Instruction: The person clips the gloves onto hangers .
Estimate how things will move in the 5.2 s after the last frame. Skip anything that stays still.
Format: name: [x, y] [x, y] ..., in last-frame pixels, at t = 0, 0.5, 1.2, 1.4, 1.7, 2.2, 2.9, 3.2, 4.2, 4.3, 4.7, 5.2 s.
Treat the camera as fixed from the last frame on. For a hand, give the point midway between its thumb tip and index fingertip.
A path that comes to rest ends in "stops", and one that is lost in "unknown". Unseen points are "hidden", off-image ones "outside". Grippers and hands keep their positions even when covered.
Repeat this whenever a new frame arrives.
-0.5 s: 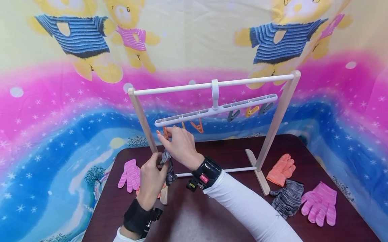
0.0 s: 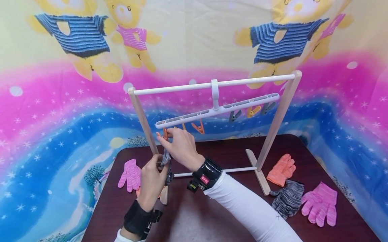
gray striped glove: [166, 165] [165, 162] [165, 160] [165, 160] [167, 160] [170, 159] [173, 158] stops
left hand: [168, 161] [167, 162] [167, 161] [166, 162] [166, 162] [167, 163] [168, 166] [168, 169] [172, 186] [173, 187] [179, 192] [184, 198]
right hand: [162, 139] [162, 138] [164, 139] [166, 140] [169, 143] [177, 149] [183, 158] [184, 161] [198, 181] [199, 182] [202, 189] [204, 193]

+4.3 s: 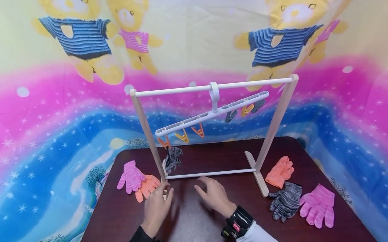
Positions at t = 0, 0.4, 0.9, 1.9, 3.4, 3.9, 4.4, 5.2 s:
left hand: [173, 188] [178, 193] [183, 199] [190, 204] [214, 210] [220, 212] stops
right hand: [198, 183] [201, 190] [203, 194] [216, 194] [260, 191] [281, 188] [291, 187] [292, 194]

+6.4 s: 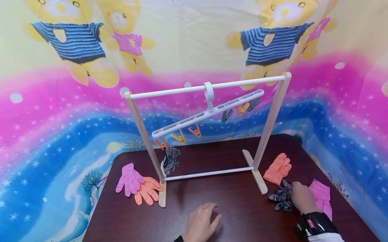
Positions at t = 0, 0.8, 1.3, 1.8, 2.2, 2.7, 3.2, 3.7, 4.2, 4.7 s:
gray striped glove: [283, 197] [283, 199] [281, 193] [276, 186] [272, 182] [264, 178] [260, 175] [252, 172] [245, 171] [237, 173]
left hand: [221, 212] [226, 206] [230, 200] [233, 196] [236, 192] [236, 186] [232, 179] [227, 174] [220, 169] [213, 163]
right hand: [294, 193] [293, 190] [291, 182] [286, 177] [280, 172] [274, 168] [269, 166] [261, 163] [253, 162] [244, 164]

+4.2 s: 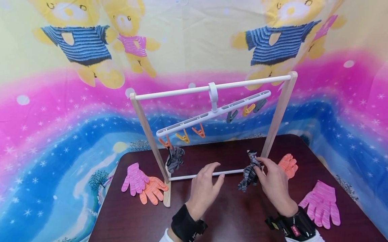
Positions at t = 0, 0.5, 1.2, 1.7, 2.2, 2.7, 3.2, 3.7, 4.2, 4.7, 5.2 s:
gray striped glove: [249, 171] [240, 174] [231, 174] [224, 172] [218, 172] [213, 172] [207, 172] [205, 171] stops
left hand: [224, 169] [217, 164] [206, 157] [200, 155] [195, 152] [186, 145] [181, 139] [181, 130] [185, 125] [187, 120] [188, 122]
right hand: [258, 163] [248, 165] [239, 164] [231, 162] [225, 162] [219, 162] [212, 162] [210, 161] [209, 162] stops

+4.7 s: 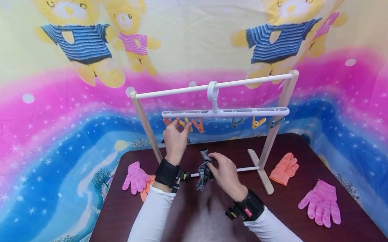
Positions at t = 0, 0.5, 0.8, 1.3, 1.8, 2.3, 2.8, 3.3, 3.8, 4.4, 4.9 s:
gray striped glove: [204, 170] [203, 170] [202, 170] [201, 168] [199, 161] [195, 156] [194, 154] [192, 153] stops
right hand: [209, 160] [207, 160] [206, 159] [205, 159] [204, 153] [200, 149] [199, 147] [198, 145] [196, 144] stops

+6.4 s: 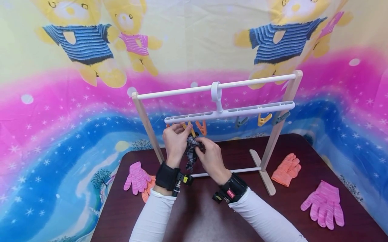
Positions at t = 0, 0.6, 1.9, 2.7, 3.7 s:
left hand: [190, 124] [190, 123] [186, 127] [190, 141] [191, 162]
right hand: [196, 143] [196, 144] [197, 147] [200, 155] [209, 174]

